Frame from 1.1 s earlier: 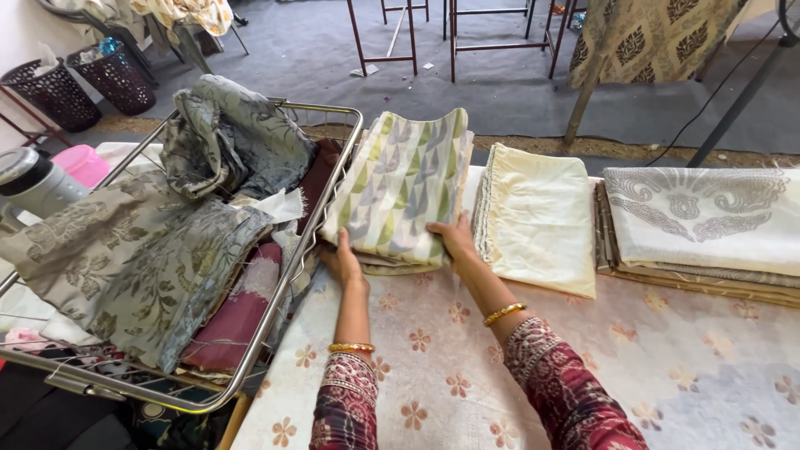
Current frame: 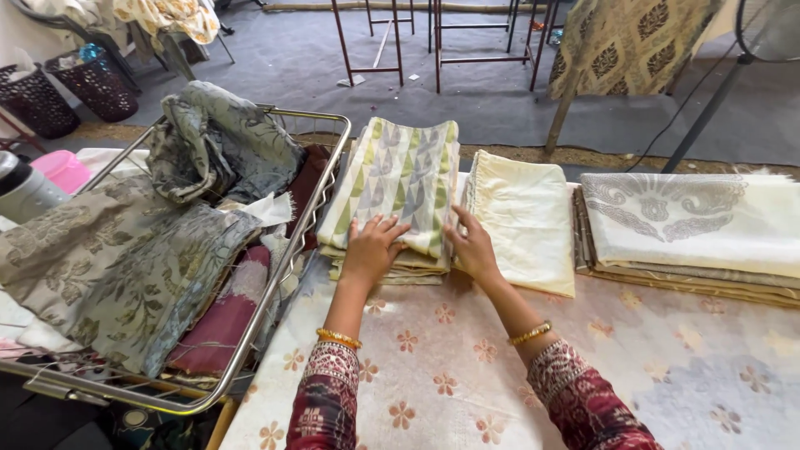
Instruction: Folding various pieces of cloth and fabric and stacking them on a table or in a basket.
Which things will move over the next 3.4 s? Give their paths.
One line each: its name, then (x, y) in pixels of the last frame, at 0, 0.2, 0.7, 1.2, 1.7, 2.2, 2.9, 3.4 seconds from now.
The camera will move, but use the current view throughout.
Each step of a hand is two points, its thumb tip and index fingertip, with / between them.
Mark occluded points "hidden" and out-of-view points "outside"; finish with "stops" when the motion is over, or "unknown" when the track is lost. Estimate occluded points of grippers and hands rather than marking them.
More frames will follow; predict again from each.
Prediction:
folded green and grey geometric-patterned cloth: (392, 191) (392, 187) (398, 188) (399, 192) (403, 187) (401, 192) (395, 376) (404, 394)
left hand: (406, 245)/(409, 224) (407, 252)/(408, 229) (413, 258)/(422, 221) (417, 266)/(424, 228) (417, 260)/(419, 222) (415, 259)/(425, 225) outside/(438, 442) (454, 362)/(447, 324)
right hand: (445, 225)/(455, 205) (444, 252)/(444, 231) (453, 247)/(459, 221) (449, 257)/(455, 230) (437, 261)/(439, 236) (450, 242)/(458, 224) (455, 382)/(464, 326) (468, 354)/(479, 301)

